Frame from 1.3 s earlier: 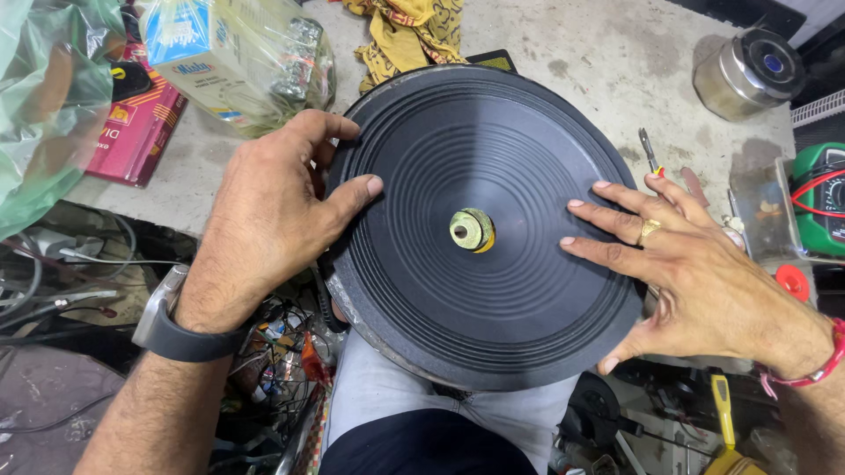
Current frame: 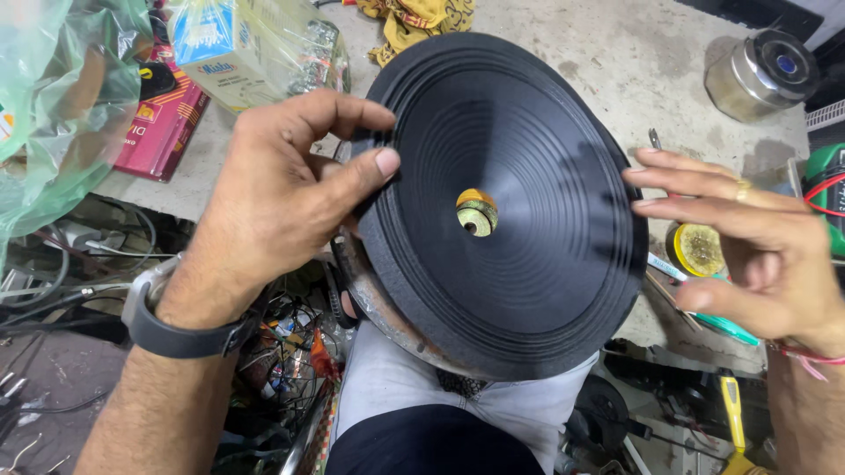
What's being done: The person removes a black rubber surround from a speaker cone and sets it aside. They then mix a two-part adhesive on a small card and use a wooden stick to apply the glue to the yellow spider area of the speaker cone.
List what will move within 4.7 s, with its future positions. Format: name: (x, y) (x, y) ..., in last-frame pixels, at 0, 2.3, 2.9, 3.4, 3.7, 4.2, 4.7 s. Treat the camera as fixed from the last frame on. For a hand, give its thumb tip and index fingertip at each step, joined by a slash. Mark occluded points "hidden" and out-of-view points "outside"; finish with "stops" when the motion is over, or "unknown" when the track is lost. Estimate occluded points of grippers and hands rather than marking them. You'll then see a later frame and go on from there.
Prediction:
black speaker cone: (502, 208) (563, 7) outside outside outside outside outside
red-handled screwdriver: hidden (799, 294) (799, 263) outside outside outside outside
left hand: (398, 155)/(395, 117) (510, 12)/(486, 35) (603, 12)/(533, 12) outside outside outside outside
right hand: (661, 313)/(637, 207) (792, 328)/(819, 326) (813, 315)/(843, 309) outside outside (843, 129)/outside (831, 126)/outside

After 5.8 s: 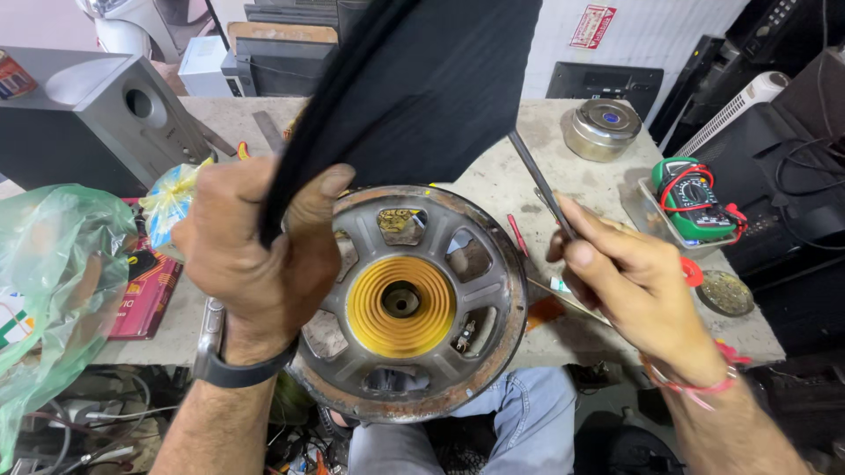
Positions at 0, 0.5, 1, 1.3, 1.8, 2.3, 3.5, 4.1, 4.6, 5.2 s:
black speaker cone: (416, 95) (450, 124) (447, 124) (455, 128) (419, 150) (435, 153) (288, 147) (422, 298) (409, 326) (399, 335)
red-handled screwdriver: (561, 222) (541, 255) (534, 273) (512, 291) (497, 267) (607, 324) (563, 181) (510, 196) (429, 218) (429, 218)
left hand: (337, 172)/(294, 171) (348, 203)/(330, 198) (360, 224)/(342, 223) (361, 213)/(326, 218) (331, 227)/(322, 218) (356, 254)/(330, 238) (241, 186)/(209, 154) (389, 409)/(388, 395) (366, 466)/(372, 434) (358, 469)/(361, 420)
right hand: (573, 272)/(541, 241) (564, 252)/(534, 213) (549, 290)/(522, 238) (531, 316)/(516, 252) (530, 313)/(512, 268) (566, 297)/(541, 299) (568, 197)/(571, 174) (558, 233)/(530, 182) (522, 254)/(504, 202) (494, 266)/(477, 222)

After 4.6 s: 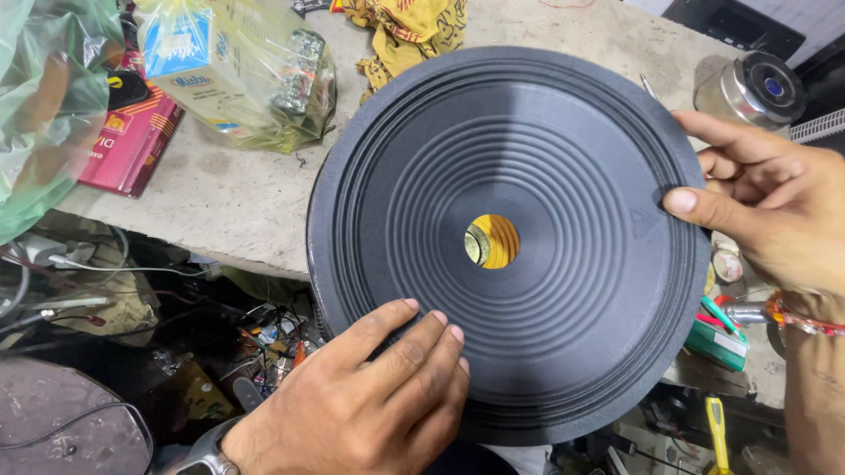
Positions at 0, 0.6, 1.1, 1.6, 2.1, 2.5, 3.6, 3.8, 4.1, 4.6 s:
black speaker cone: (508, 244) (478, 248) (478, 249) (478, 245) (481, 246) (478, 246) (487, 224) (485, 221) (492, 221) (495, 209)
metal speaker frame with yellow spider: (488, 243) (488, 243) (488, 243) (488, 243) (488, 243) (488, 243) (473, 234) (475, 230) (479, 232) (479, 221)
left hand: (436, 399)/(452, 368) (419, 395)/(430, 340) (421, 389)/(431, 333) (420, 381)/(429, 337) (430, 393)/(433, 336) (444, 404)/(411, 338) (348, 167)/(364, 156) (357, 150)/(369, 147) (366, 148)/(377, 148) (373, 139)/(382, 139)
right hand: (676, 196)/(680, 116) (607, 196)/(602, 132) (600, 197)/(594, 138) (604, 205)/(601, 143) (598, 205)/(596, 152) (599, 219)/(594, 178) (618, 253)/(605, 230) (619, 253)/(608, 229) (615, 257)/(604, 228) (622, 254)/(608, 225)

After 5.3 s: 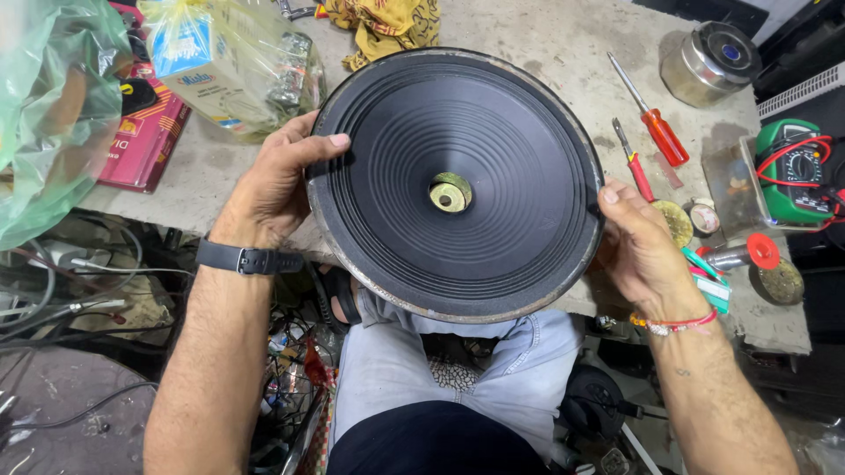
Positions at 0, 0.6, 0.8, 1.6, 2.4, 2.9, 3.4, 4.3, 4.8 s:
black speaker cone: (454, 185) (462, 187) (469, 192) (652, 54) (642, 128) stops
thin wooden stick: (634, 272) (634, 272) (634, 272) (634, 272) (653, 257) (823, 256) (673, 236) (689, 237) (737, 280)
white adhesive tube: hidden hidden hidden (634, 260) (634, 260) (634, 260) (634, 260) (649, 251) (657, 280)
small white tube cap: hidden hidden hidden (616, 251) (616, 251) (616, 251) (616, 251) (621, 267) (625, 280)
left hand: (340, 142)/(341, 112) (347, 152)/(345, 106) (339, 155)/(354, 107) (237, 145)/(265, 126) (573, 363)/(587, 346) (614, 305)/(614, 263) (581, 277)/(586, 246) (482, 281)/(501, 271) (654, 289)/(647, 270)
right hand: (605, 192)/(588, 181) (585, 196)/(565, 195) (633, 173)/(600, 160) (691, 58)/(704, 54) (650, 281)/(660, 276) (789, 307)/(789, 303) (667, 263)/(685, 244) (668, 263)/(671, 234) (685, 278)/(673, 267)

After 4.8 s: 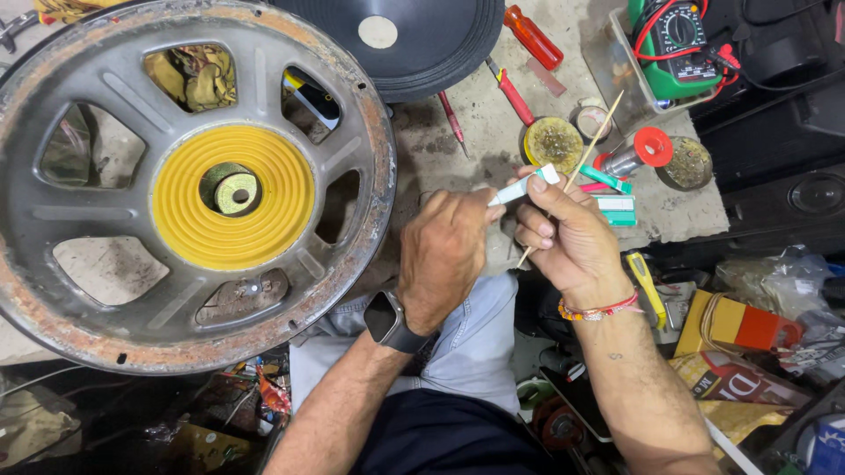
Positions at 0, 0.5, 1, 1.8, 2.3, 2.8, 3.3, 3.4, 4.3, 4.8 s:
thin wooden stick: (572, 178) (582, 175) (591, 173) (562, 182) (560, 168) (566, 165) (568, 164) (567, 165) (580, 167) (498, 195)
white adhesive tube: (526, 186) (519, 171) (530, 165) (511, 194) (512, 200) (515, 197) (515, 196) (515, 195) (521, 191) hidden
small white tube cap: (492, 199) hidden hidden (451, 195) (451, 195) (451, 195) (447, 192) (446, 192) (438, 187) (444, 197)
left hand: (501, 214)/(488, 194) (507, 182)/(489, 170) (513, 166)/(503, 166) (460, 243)/(428, 195) (461, 252)/(434, 223) (449, 234)/(427, 202) (442, 205)/(459, 178) (441, 207)/(455, 186) (440, 198)/(432, 179) (443, 201)/(433, 179)
right hand: (539, 182)/(526, 172) (542, 172)/(531, 162) (552, 166)/(543, 159) (520, 185)/(515, 191) (510, 186)/(507, 190) (514, 184)/(513, 192) (516, 182)/(515, 191) (517, 183)/(516, 191) (520, 186)/(522, 187) (495, 199)/(501, 191)

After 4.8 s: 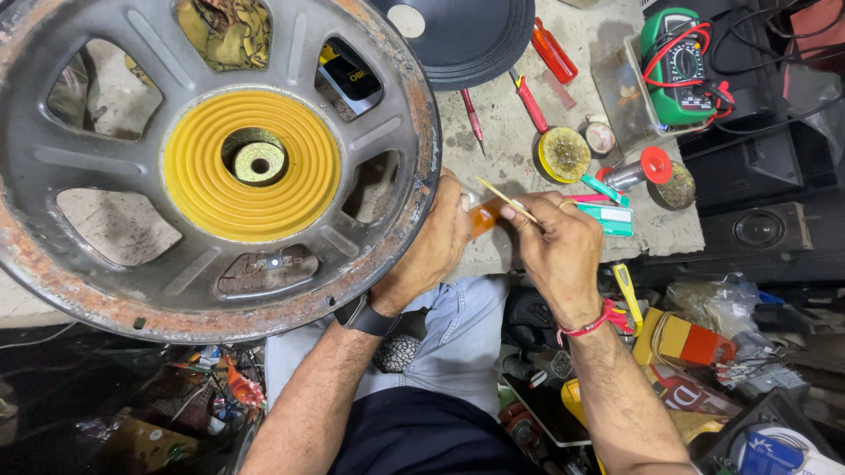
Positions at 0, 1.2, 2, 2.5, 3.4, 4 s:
thin wooden stick: (512, 205) (599, 204) (611, 200) (651, 168) (704, 177) (606, 214)
white adhesive tube: hidden (522, 213) (539, 210) (569, 127) (550, 141) (503, 140)
green adhesive tube: (605, 190) (605, 190) (605, 190) (611, 188) (628, 181) (548, 232)
small white tube cap: (467, 201) (485, 211) (506, 205) hidden hidden (485, 152)
left hand: (467, 204)/(458, 182) (476, 215)/(479, 201) (507, 216)/(501, 198) (548, 144)/(534, 127) (514, 145)/(522, 132) (519, 242)/(532, 223)
right hand: (513, 208)/(519, 201) (524, 216)/(535, 204) (541, 214)/(547, 209) (614, 190)/(628, 173) (649, 188)/(691, 177) (580, 236)/(563, 225)

